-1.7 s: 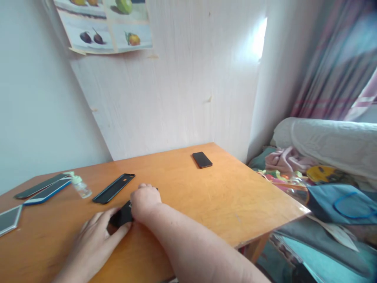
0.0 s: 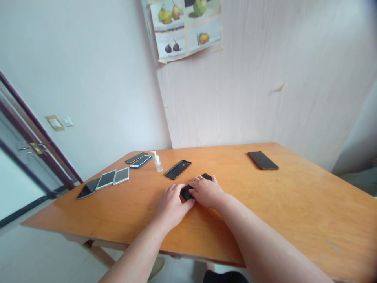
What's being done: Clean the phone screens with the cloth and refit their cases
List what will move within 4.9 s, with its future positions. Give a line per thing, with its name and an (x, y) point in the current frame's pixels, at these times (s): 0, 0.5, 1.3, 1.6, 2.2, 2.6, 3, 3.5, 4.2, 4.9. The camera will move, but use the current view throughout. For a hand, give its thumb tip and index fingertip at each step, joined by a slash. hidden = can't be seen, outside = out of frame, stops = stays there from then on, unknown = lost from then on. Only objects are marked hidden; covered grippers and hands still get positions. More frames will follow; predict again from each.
right hand: (192, 189)/(191, 189) (191, 190)/(190, 191) (192, 190)/(189, 189) (193, 190)/(190, 189) (193, 190)/(189, 188) (192, 191)/(187, 189) (198, 186)/(195, 186) (201, 185)/(198, 187) (200, 189)/(198, 191) unknown

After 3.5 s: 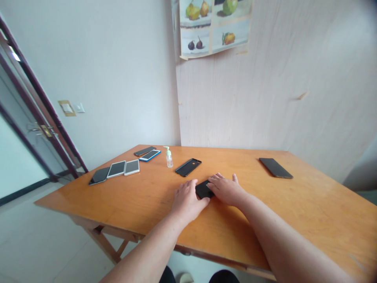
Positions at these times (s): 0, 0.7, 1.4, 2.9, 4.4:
black phone with white label: (208, 188) (208, 187) (211, 184) (211, 183) (212, 210)
left hand: (207, 199)/(199, 183) (207, 199)/(199, 183) (204, 197)/(199, 183) (203, 195)/(198, 183) (198, 225)/(196, 203)

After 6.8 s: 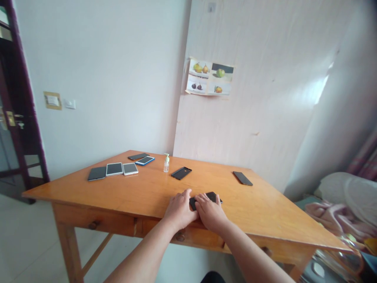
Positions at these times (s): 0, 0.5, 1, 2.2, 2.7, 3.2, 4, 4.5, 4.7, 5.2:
small white cleaning wipe: hidden hidden (202, 201) (220, 195) (218, 196) (225, 189) hidden hidden hidden hidden
left hand: (195, 209)/(191, 192) (195, 211)/(193, 197) (196, 211)/(195, 201) (197, 207)/(191, 199) (194, 207)/(192, 194) (192, 202)/(193, 198) stops
right hand: (200, 202)/(196, 199) (203, 211)/(199, 203) (205, 215)/(201, 205) (222, 197)/(221, 197) (220, 198)/(219, 199) (227, 189)/(223, 192) (218, 185)/(215, 190) (206, 189)/(203, 194) (218, 185)/(215, 191) (211, 187)/(209, 191)

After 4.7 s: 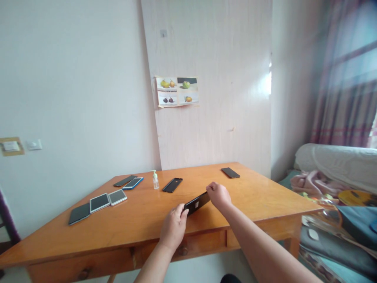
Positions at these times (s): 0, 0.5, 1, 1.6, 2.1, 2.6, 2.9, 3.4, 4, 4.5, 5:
small white cleaning wipe: hidden hidden (208, 198) (210, 187) (185, 197) (204, 195) (193, 198) (196, 194) (200, 189) (207, 190) (213, 190)
left hand: (186, 211)/(187, 210) (186, 210)/(187, 211) (184, 208)/(183, 214) (185, 209)/(185, 213) (184, 210)/(187, 211) (184, 208)/(183, 214) (184, 208)/(182, 214) (184, 209)/(184, 213) (184, 209)/(182, 215) (188, 212)/(190, 210) (181, 203)/(182, 202)
right hand: (207, 188)/(206, 194) (201, 191)/(201, 196) (210, 200)/(208, 202) (212, 190)/(208, 193) (189, 200)/(187, 202) (205, 197)/(203, 200) (195, 203)/(195, 205) (191, 197)/(189, 199) (195, 194)/(192, 192) (207, 191)/(209, 194) (211, 193)/(211, 191)

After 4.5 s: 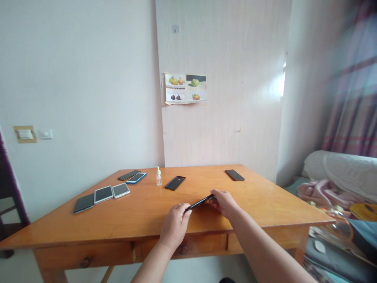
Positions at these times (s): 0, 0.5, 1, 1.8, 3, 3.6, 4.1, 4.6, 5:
left hand: (190, 211)/(192, 209) (183, 201)/(184, 200) (183, 205)/(183, 205) (184, 208)/(186, 207) (184, 209)/(186, 207) (184, 209)/(186, 207) (184, 209)/(187, 208) (189, 214)/(189, 213) (196, 214)/(191, 208)
right hand: (210, 191)/(212, 195) (214, 194)/(214, 192) (209, 193)/(208, 193) (188, 203)/(182, 202) (197, 196)/(193, 196) (202, 192)/(198, 192) (189, 203)/(183, 201) (203, 204)/(199, 205) (206, 206)/(200, 205)

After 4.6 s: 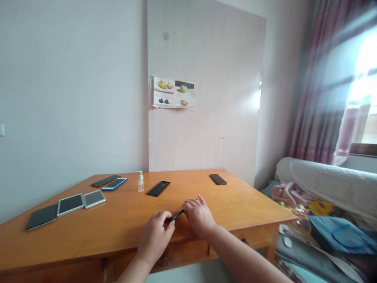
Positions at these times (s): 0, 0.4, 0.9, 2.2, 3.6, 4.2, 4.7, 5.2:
small white cleaning wipe: hidden hidden hidden (185, 215) (173, 218) (173, 220) (181, 219) (191, 213)
left hand: (171, 222)/(171, 221) (178, 222)/(174, 215) (176, 225)/(171, 215) (179, 232)/(173, 216) (174, 232)/(171, 215) stops
right hand: (186, 210)/(182, 211) (189, 213)/(183, 212) (189, 215)/(183, 215) (189, 218)/(186, 214) (176, 227)/(171, 221) (175, 231)/(170, 223) (186, 228)/(181, 220) (195, 223)/(191, 216)

